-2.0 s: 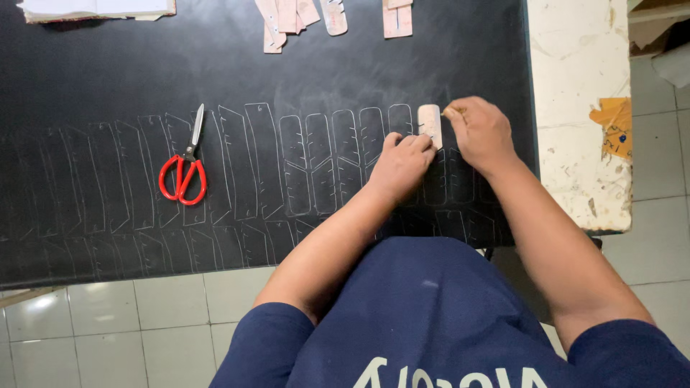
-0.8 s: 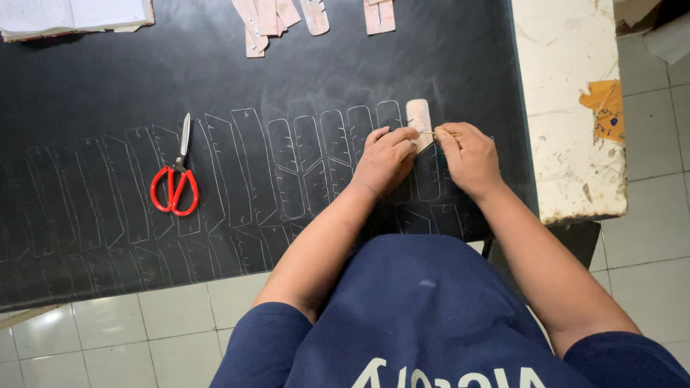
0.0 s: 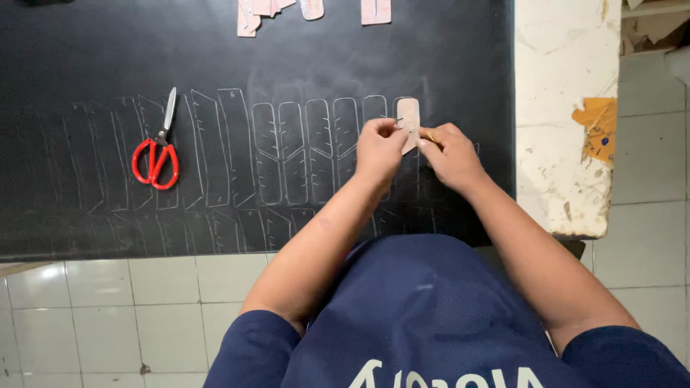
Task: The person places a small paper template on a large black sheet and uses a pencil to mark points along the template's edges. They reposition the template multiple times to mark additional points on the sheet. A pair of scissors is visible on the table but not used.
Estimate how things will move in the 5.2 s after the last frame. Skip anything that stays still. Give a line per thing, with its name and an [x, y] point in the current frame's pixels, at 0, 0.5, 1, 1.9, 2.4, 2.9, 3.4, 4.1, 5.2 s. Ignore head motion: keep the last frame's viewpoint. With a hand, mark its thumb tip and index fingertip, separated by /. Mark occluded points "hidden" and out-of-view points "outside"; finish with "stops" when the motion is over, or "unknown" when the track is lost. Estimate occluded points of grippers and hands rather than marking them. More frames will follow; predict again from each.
small pink paper template: [409, 123] [448, 133] [442, 136] [439, 138] [433, 138] [432, 143] [435, 137] [437, 138] [439, 142]
thin gold marking pencil: [429, 136] [468, 145] [461, 148] [458, 148] [440, 141] [435, 125] [447, 110] [466, 142] [473, 176]
left hand: [404, 129]/[396, 120] [424, 149]/[429, 139] [420, 156]/[432, 143] [427, 162]/[430, 150] [444, 176]/[432, 151] [442, 178]/[434, 156] [442, 176]/[439, 153] [438, 174]/[440, 158] [429, 163]/[432, 165]
right hand: [422, 143]/[419, 132] [454, 147]/[464, 143] [446, 151]/[454, 147] [443, 154]/[450, 131] [436, 134]/[437, 137] [427, 128]/[429, 127] [438, 111]/[442, 110] [456, 143]/[459, 142] [464, 175]/[463, 173]

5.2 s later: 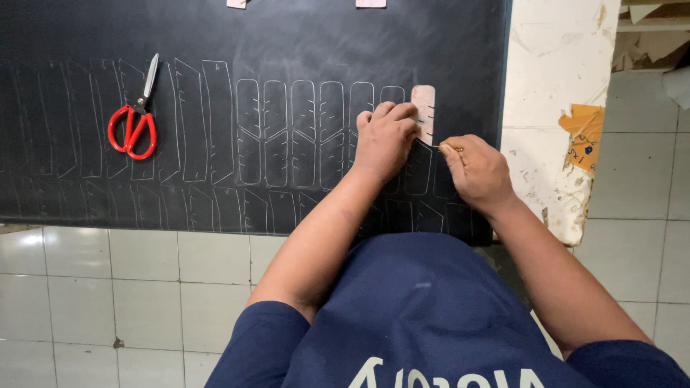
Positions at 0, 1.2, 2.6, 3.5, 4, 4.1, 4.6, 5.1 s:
small pink paper template: [424, 112] [423, 109] [457, 116] [455, 114] [457, 114] [456, 113] [452, 109] [453, 107]
thin gold marking pencil: [454, 149] [436, 125] [478, 133] [476, 132] [477, 136] [480, 131] [454, 134] [452, 136]
left hand: [411, 134]/[414, 136] [404, 131]/[412, 129] [427, 137]/[444, 122] [444, 145]/[442, 123] [441, 147]/[445, 128] [442, 150]/[450, 142] [456, 169]/[450, 136] [455, 169]/[447, 134]
right hand: [444, 147]/[444, 146] [436, 126]/[435, 124] [464, 134]/[470, 124] [463, 135]/[467, 123] [463, 138]/[466, 126] [471, 130]/[471, 122] [456, 127]/[455, 126] [451, 128]/[451, 128]

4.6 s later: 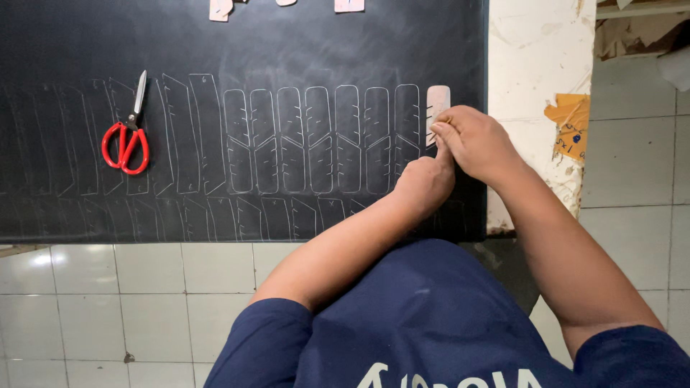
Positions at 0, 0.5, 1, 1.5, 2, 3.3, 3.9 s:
thin gold marking pencil: [437, 131] [435, 134] [451, 103] [446, 106] [450, 94] [467, 132] [462, 118]
left hand: [445, 166]/[437, 134] [444, 165]/[434, 132] [448, 160]/[436, 133] [444, 161]/[439, 145] [445, 160]/[440, 146] [423, 141]/[430, 137] [424, 140]/[429, 136]
right hand: [438, 125]/[438, 123] [434, 126]/[434, 126] [443, 104]/[447, 104] [438, 109]/[440, 109] [441, 90]/[446, 90] [465, 129]/[466, 128] [464, 113]/[463, 116]

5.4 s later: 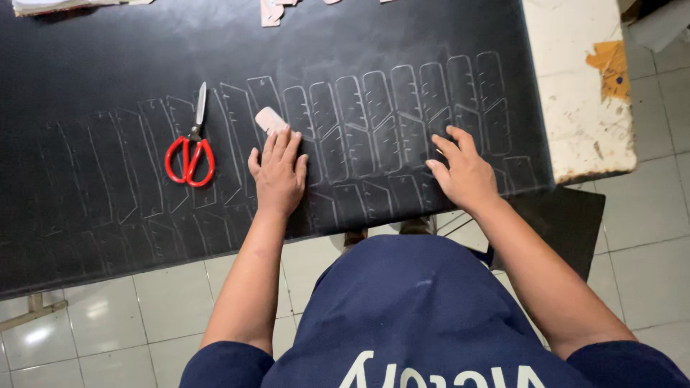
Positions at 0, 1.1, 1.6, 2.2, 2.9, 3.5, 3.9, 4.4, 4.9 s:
small pink paper template: [272, 123] [247, 122] [264, 117] [276, 121] stops
thin gold marking pencil: hidden hidden [495, 145] [527, 119] [527, 112] [496, 117] [492, 116] [467, 118] [469, 115]
left hand: [304, 158]/[297, 134] [276, 154]/[267, 131] [282, 157]/[282, 133] [288, 151]/[276, 124] stops
right hand: [431, 166]/[437, 141] [327, 186]/[324, 162] [506, 133]/[488, 139] [510, 109]/[518, 110] [507, 106]/[514, 108] [479, 113]/[484, 114] [477, 112]/[481, 114] [451, 116]/[456, 115] [450, 113]/[454, 113]

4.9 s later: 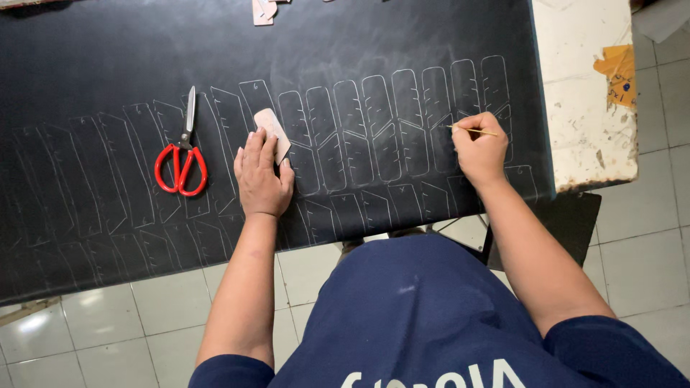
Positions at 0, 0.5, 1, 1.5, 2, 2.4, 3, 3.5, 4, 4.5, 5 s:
thin gold marking pencil: [473, 130] [439, 137] [418, 137] [406, 138] [376, 143] [375, 145] [342, 152] [313, 155] [310, 143] [315, 141] [338, 139]
right hand: [454, 127]/[458, 128] [423, 133]/[427, 133] [401, 138]/[404, 135] [391, 138]/[394, 136] [359, 143]/[363, 142] [358, 143]/[363, 142] [327, 152]/[330, 150] [300, 157]/[301, 153] [296, 144]/[299, 141] [301, 141]/[304, 139] [323, 137]/[326, 135]

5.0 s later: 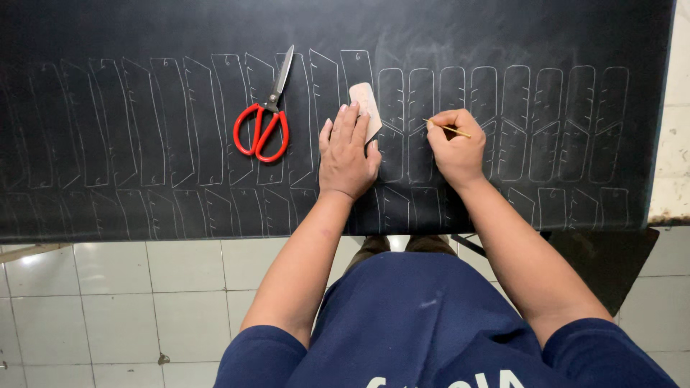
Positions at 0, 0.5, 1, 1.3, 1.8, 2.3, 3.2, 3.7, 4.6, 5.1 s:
thin gold marking pencil: [448, 128] [476, 126] [484, 129] [489, 130] [516, 132] [535, 133] [552, 135] [584, 137] [619, 136] [649, 139]
right hand: [432, 123]/[436, 122] [455, 120]/[462, 120] [468, 124]/[472, 123] [474, 125]/[477, 125] [499, 127]/[504, 128] [518, 122]/[525, 123] [538, 126]/[543, 128] [567, 127]/[572, 130] [602, 124]/[610, 126] [631, 125]/[639, 128]

